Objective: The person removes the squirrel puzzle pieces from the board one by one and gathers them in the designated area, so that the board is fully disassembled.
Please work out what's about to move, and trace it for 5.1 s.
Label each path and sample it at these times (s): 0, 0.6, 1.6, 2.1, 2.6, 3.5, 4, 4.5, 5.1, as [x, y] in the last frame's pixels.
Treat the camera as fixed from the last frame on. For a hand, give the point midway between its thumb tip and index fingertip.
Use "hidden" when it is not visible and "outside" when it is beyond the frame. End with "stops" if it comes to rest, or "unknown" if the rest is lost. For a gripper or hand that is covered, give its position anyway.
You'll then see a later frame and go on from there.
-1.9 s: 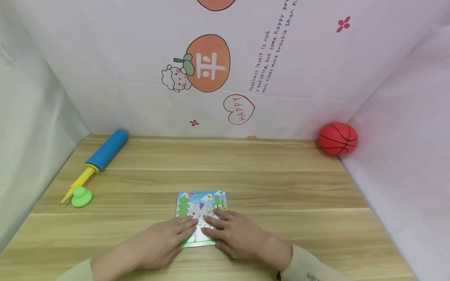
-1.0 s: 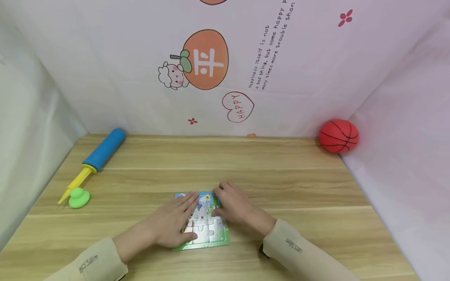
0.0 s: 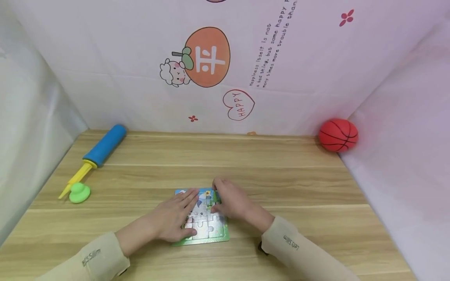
puzzle piece with small trees and sun: [214, 198] [263, 186] [278, 183] stops
puzzle piece with blue sky and ear: [202, 198] [202, 198] [202, 198] [202, 198] [197, 199] [198, 199] [208, 194] [260, 180] [257, 181]
right hand: [216, 201] [266, 183] [282, 179] [239, 185] [199, 200] [201, 202] [220, 192] [268, 178] [264, 179]

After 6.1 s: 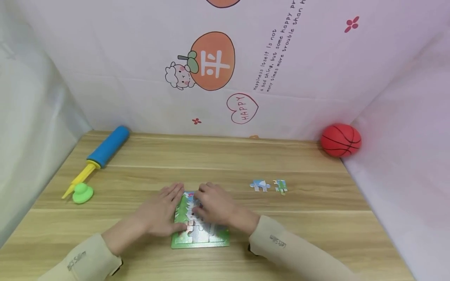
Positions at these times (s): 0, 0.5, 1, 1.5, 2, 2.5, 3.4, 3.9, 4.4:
puzzle piece with pine treetop: [186, 202] [185, 202] [185, 202] [185, 201] [218, 182] [236, 185] stops
right hand: [199, 203] [192, 210] [191, 209] [187, 201] [219, 178] [238, 181] [220, 201] [214, 223] [213, 222]

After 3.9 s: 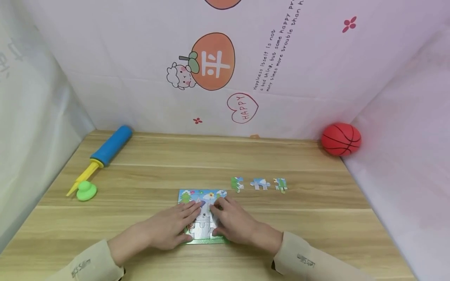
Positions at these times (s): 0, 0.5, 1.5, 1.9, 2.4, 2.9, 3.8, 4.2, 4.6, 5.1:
puzzle piece with squirrel tail top: [215, 215] [214, 215] [214, 215] [213, 215] [214, 211] [279, 198] [284, 203] stops
right hand: [215, 220] [214, 219] [218, 219] [221, 216] [223, 212] [281, 197] [287, 200] [275, 184] [209, 207] [204, 214]

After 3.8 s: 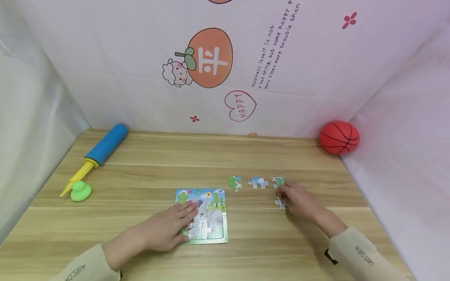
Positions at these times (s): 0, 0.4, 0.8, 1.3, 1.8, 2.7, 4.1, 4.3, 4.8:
puzzle piece with squirrel face: [202, 215] [202, 215] [202, 215] [198, 214] [198, 213] [238, 203] hidden [261, 204] [261, 204]
right hand: [286, 199] [273, 183] [207, 207] [202, 214] [201, 214] [240, 198] [241, 194] [214, 203] [192, 224]

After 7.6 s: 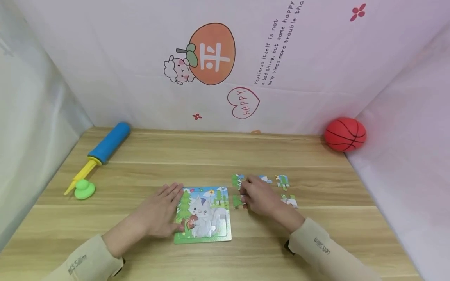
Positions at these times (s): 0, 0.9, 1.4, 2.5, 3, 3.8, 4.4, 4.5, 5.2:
puzzle piece with tail and grass corner: [219, 228] [219, 228] [218, 228] [250, 224] [292, 229] [293, 228] stops
right hand: [246, 197] [221, 227] [221, 227] [254, 222] [295, 222] [290, 218] [215, 220] [208, 222] [205, 231]

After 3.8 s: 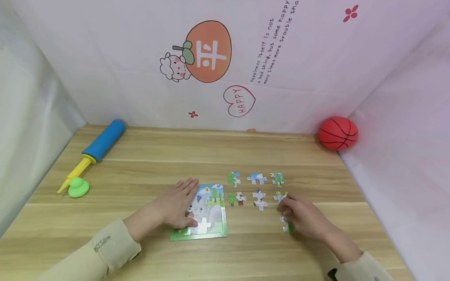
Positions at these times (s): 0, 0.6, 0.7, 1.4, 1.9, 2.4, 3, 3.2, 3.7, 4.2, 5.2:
puzzle piece with gray squirrel body: [200, 227] [200, 227] [200, 227] [196, 226] [196, 224] [239, 214] [263, 225] stops
left hand: [203, 204] [198, 204] [194, 204] unknown
right hand: [284, 214] [211, 217] [204, 219] [201, 228] [200, 225] [243, 214] [265, 221] [264, 220] [263, 219] [219, 213] [186, 232]

